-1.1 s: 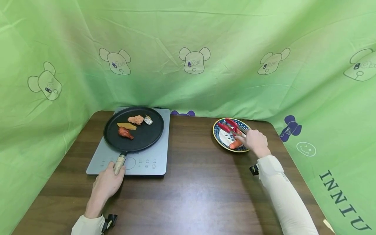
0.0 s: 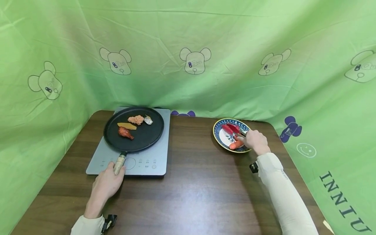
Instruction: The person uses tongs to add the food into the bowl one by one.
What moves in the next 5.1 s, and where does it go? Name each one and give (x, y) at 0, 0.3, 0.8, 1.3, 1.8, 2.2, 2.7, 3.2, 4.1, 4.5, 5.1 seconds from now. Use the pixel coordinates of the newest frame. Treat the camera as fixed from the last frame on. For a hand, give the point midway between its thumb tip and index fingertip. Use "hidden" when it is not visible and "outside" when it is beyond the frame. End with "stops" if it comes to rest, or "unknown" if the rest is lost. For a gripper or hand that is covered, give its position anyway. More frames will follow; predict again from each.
red-tipped metal tongs: (237, 133) (238, 134) (237, 134) (236, 132) (235, 132) (230, 130) (220, 128) (208, 127) (182, 128) (175, 129) (165, 130)
right hand: (248, 139) (249, 140) (248, 144) (246, 141) (245, 141) (241, 137) (230, 135) (219, 139) (195, 136) (187, 138) (179, 140)

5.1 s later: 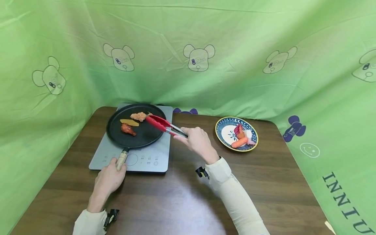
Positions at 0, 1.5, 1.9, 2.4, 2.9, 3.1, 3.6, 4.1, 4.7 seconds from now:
red-tipped metal tongs: (167, 127) (153, 128) (150, 129) (149, 128) (152, 126) (158, 126) (177, 124) (207, 122) (235, 129)
right hand: (182, 138) (165, 136) (161, 133) (160, 132) (166, 136) (171, 135) (191, 133) (221, 132) (247, 137)

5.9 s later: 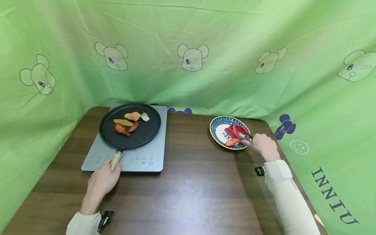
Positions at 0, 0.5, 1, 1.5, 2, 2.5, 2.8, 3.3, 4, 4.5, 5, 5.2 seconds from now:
red-tipped metal tongs: (240, 135) (240, 134) (240, 134) (240, 132) (241, 132) (241, 132) (242, 131) (241, 129) (235, 127) (226, 122) (211, 117) (206, 115)
bent orange-brown chicken wing: (234, 133) (234, 133) (234, 133) (234, 133) (234, 133) (231, 133) (231, 131) (227, 126) (222, 122) (213, 118) (198, 112) (192, 111)
right hand: (253, 145) (253, 142) (253, 141) (250, 140) (251, 138) (252, 139) (253, 137) (252, 137) (244, 136) (236, 132) (221, 127) (215, 126)

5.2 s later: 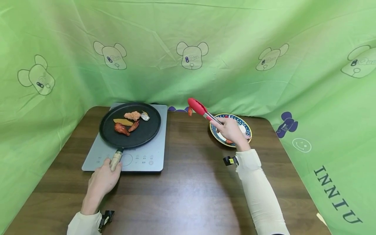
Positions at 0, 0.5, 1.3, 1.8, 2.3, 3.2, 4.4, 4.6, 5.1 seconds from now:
red-tipped metal tongs: (206, 114) (188, 114) (170, 117) (160, 121) (151, 123) (145, 119) (141, 113) stops
bent orange-brown chicken wing: (191, 111) (173, 112) (154, 118) (144, 122) (136, 126) (130, 121) (127, 114) stops
right hand: (215, 125) (198, 123) (179, 126) (170, 130) (162, 131) (155, 124) (150, 121) stops

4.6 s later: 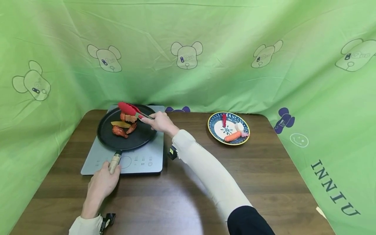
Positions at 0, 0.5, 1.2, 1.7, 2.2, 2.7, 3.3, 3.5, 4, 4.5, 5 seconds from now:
red-tipped metal tongs: (137, 114) (136, 115) (135, 115) (144, 113) (162, 113) (194, 114) (214, 117) (218, 118) (225, 120) (230, 124) (230, 126)
right hand: (147, 121) (145, 122) (145, 124) (156, 122) (174, 120) (203, 124) (223, 129) (226, 129) (234, 129) (238, 134) (238, 137)

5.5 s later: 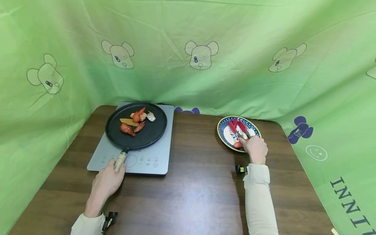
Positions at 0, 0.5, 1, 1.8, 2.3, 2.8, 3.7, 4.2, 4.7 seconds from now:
red-tipped metal tongs: (241, 133) (242, 132) (241, 133) (241, 125) (239, 123) (231, 122) (217, 122) (203, 125) (192, 128)
red chili pepper: (235, 123) (236, 124) (234, 124) (233, 112) (230, 108) (221, 105) (205, 106) (190, 110) (178, 114)
right hand: (250, 142) (252, 143) (251, 142) (251, 133) (249, 130) (241, 130) (225, 134) (213, 133) (202, 136)

